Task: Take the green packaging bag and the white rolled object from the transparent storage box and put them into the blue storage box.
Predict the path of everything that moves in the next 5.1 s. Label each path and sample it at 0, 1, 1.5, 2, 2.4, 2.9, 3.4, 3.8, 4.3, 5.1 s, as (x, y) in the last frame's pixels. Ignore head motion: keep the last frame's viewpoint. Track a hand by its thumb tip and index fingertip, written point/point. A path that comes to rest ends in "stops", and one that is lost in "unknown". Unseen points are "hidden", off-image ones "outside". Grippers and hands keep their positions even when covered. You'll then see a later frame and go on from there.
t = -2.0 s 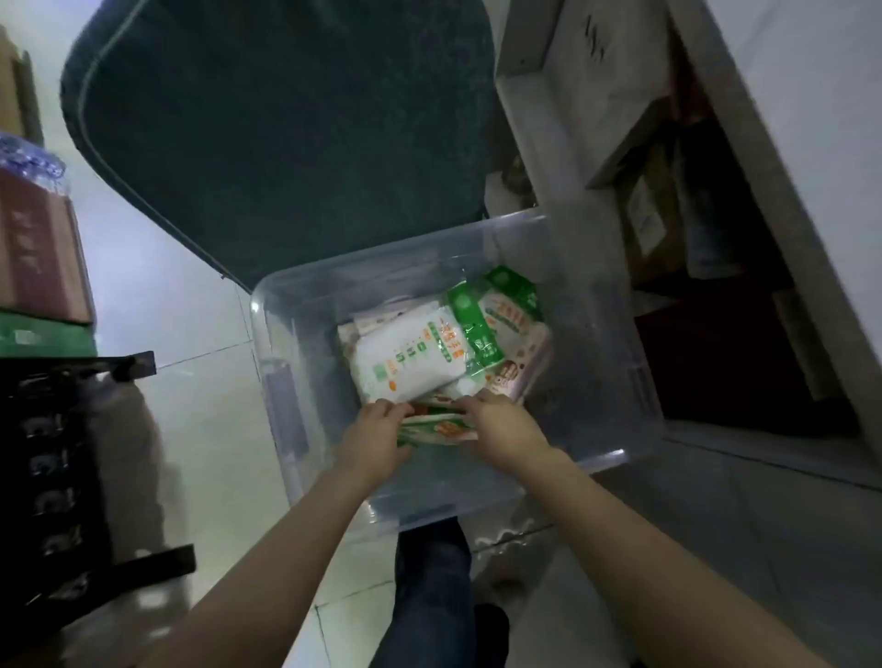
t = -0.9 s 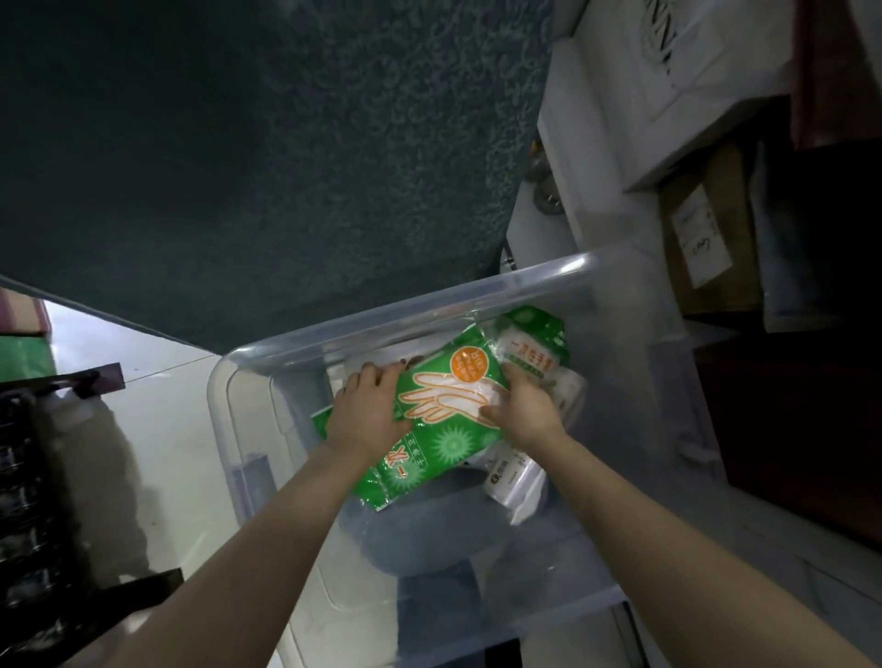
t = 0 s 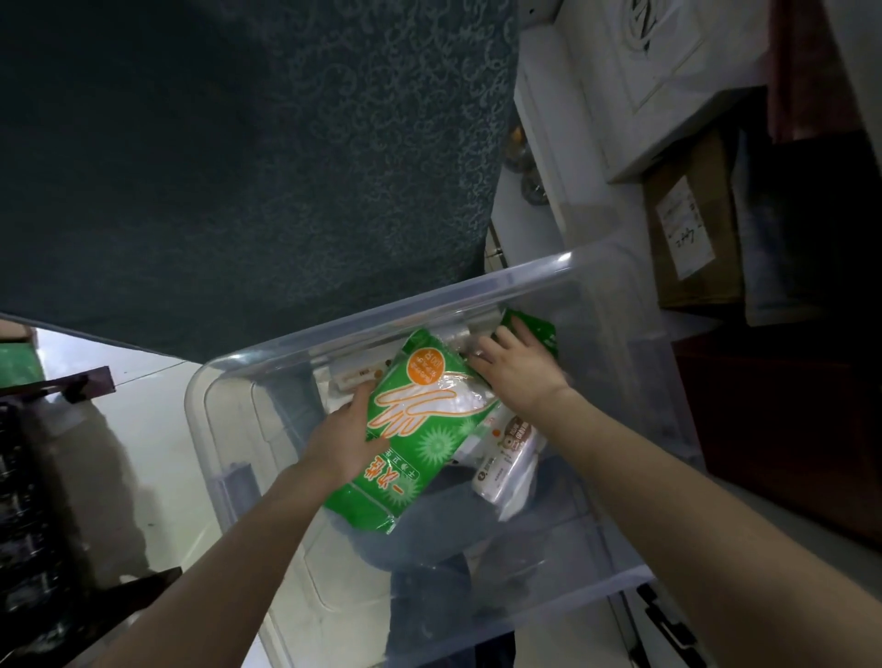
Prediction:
green disposable glove pack: (411, 427) (386, 477) hidden hidden hidden outside outside stops
green and white glove pack: (513, 342) (616, 506) hidden hidden hidden hidden hidden hidden hidden hidden
left hand: (389, 439)/(376, 385) (340, 489)/(365, 405) unknown
right hand: (500, 379)/(470, 352) (687, 539)/(653, 488) unknown

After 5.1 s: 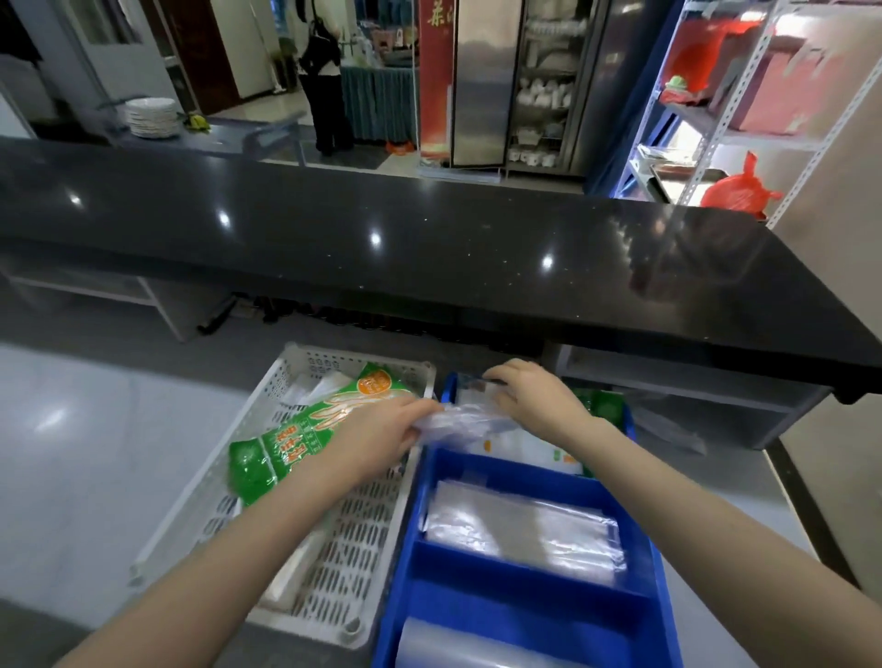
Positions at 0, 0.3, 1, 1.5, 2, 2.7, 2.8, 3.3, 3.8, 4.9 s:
green disposable glove pack: (314, 430) (324, 445) (291, 430) (447, 390) (529, 423) (499, 429) (499, 429) (499, 429) (499, 429) hidden
green disposable glove pack: hidden hidden (333, 456) (333, 456) (333, 456) (333, 456) (333, 444) (318, 440) (386, 397) (525, 429)
green and white glove pack: (537, 434) (512, 425) (512, 425) (512, 425) hidden hidden hidden hidden hidden hidden
loose clear plastic gloves: (458, 420) (300, 391) (273, 396) (393, 341) (450, 348) (359, 362) (332, 365) (247, 395) (319, 352) (454, 368)
left hand: (426, 425)/(445, 405) (260, 418)/(280, 387) (233, 422)/(252, 398) (360, 362)/(376, 344) (414, 357)/(427, 347) (323, 381)/(337, 371) (293, 389)/(303, 380) (215, 422)/(233, 401) (288, 373)/(300, 359) (419, 383)/(434, 369)
right hand: (493, 389)/(482, 370) (376, 418)/(365, 380) (349, 424)/(329, 406) (480, 384)/(464, 364) (548, 411)/(534, 397) (451, 398)/(442, 369) (400, 428)/(386, 396) (339, 450)/(315, 441) (390, 380)/(371, 365) (527, 418)/(514, 374)

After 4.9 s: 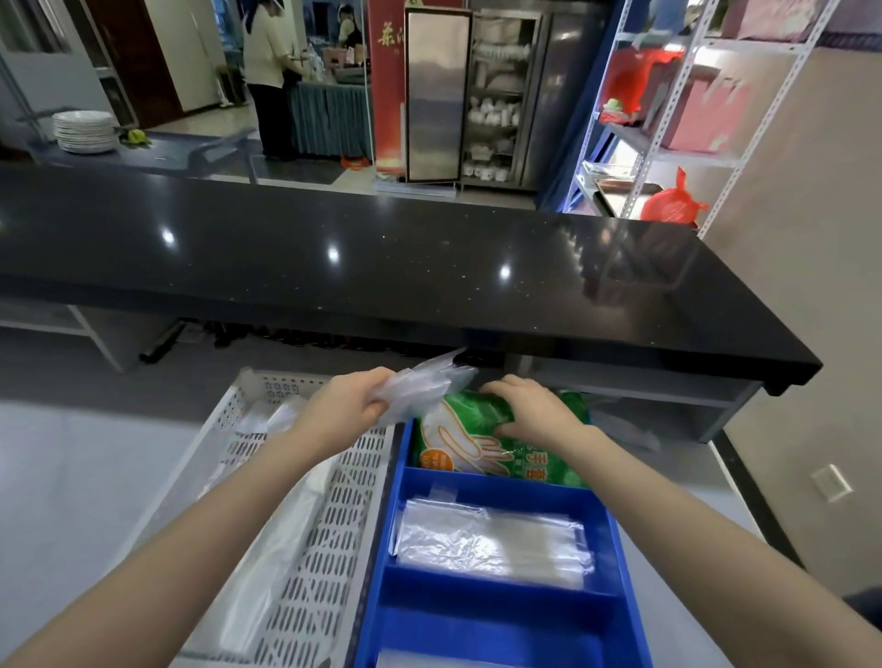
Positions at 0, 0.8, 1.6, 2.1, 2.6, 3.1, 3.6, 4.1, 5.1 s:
green disposable glove pack: (493, 441) (501, 424) stops
loose clear plastic gloves: (420, 386) (509, 463) (497, 455) (490, 464) (491, 464) (490, 464) (487, 468) (492, 465) (480, 466)
left hand: (385, 402)/(400, 387) (501, 474)/(504, 440) (481, 460)/(487, 442) (465, 460)/(472, 443) (470, 458)/(466, 454) (456, 459)/(447, 464) (466, 482)/(456, 474) (486, 475)/(495, 456) (464, 477)/(474, 466)
right hand: (494, 430)/(479, 387) (536, 473)/(527, 452) (533, 468)/(504, 433) (531, 468)/(508, 460) (534, 461)/(526, 448) (556, 475)/(532, 476) (511, 484)/(517, 479) (516, 484)/(505, 468) (499, 485)/(489, 470)

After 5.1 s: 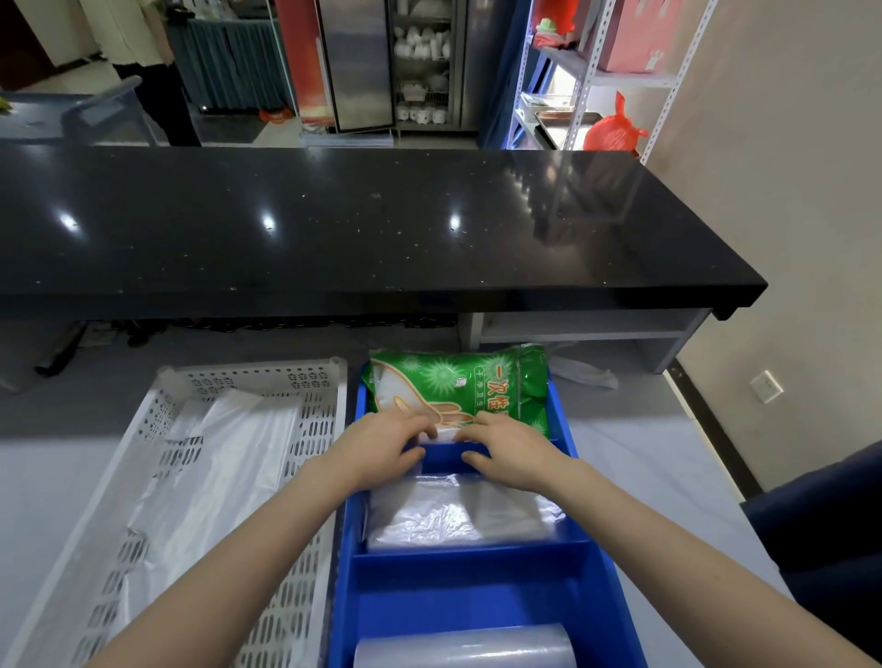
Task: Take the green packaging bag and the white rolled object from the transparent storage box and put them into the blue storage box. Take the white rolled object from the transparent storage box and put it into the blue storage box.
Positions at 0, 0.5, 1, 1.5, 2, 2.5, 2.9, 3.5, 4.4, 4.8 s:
left hand: (426, 448)/(435, 435) (424, 463)/(416, 445) (400, 448)/(405, 441) (399, 444)/(405, 425) (156, 555)/(172, 534) outside outside outside outside outside
right hand: (463, 450)/(452, 436) (467, 452)/(470, 440) (493, 435)/(492, 432) (458, 442)/(458, 420) (258, 532)/(249, 523) outside outside outside outside outside

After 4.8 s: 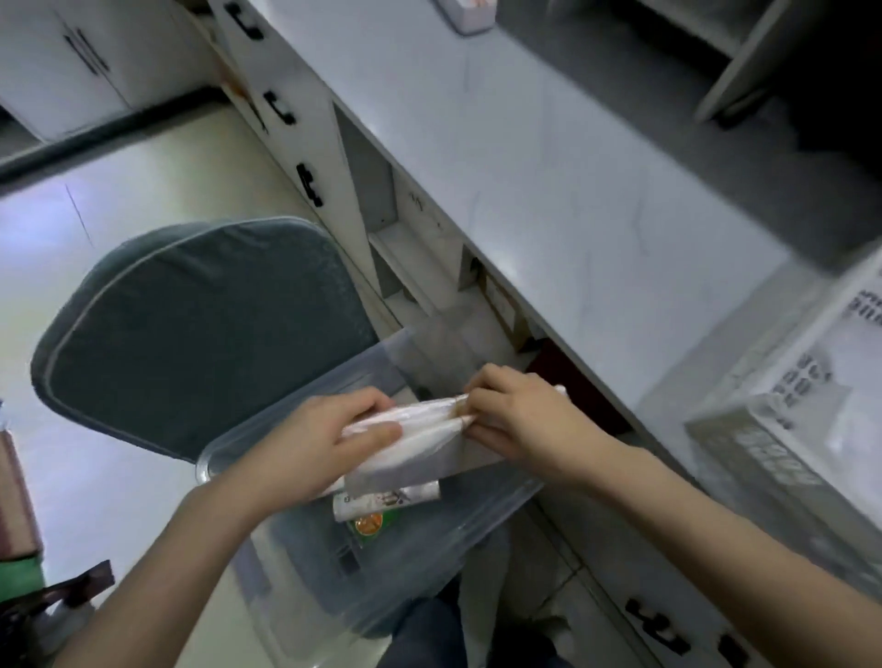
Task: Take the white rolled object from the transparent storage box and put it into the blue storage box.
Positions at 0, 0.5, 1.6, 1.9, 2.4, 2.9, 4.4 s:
white folded bag bundle: (434, 437) outside outside outside outside outside hidden
left hand: (402, 425)/(399, 424) outside outside outside outside outside outside
right hand: (462, 426)/(463, 411) outside outside outside outside outside outside

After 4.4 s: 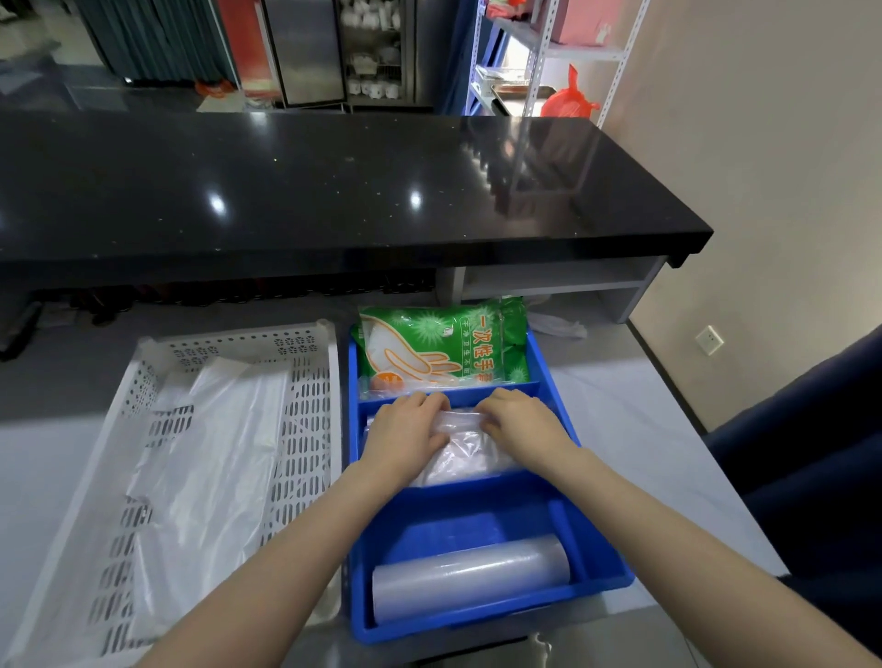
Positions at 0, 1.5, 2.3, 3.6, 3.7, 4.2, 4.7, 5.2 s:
white roll with printed label: hidden outside outside outside outside outside (458, 654) (469, 658)
left hand: (447, 432)/(445, 405) outside outside outside outside outside/(406, 645) outside/(414, 595) outside/(432, 598)
right hand: (486, 419)/(480, 413) outside outside outside outside (480, 586)/(434, 502) (468, 569)/(447, 499) (546, 567)/(537, 563)

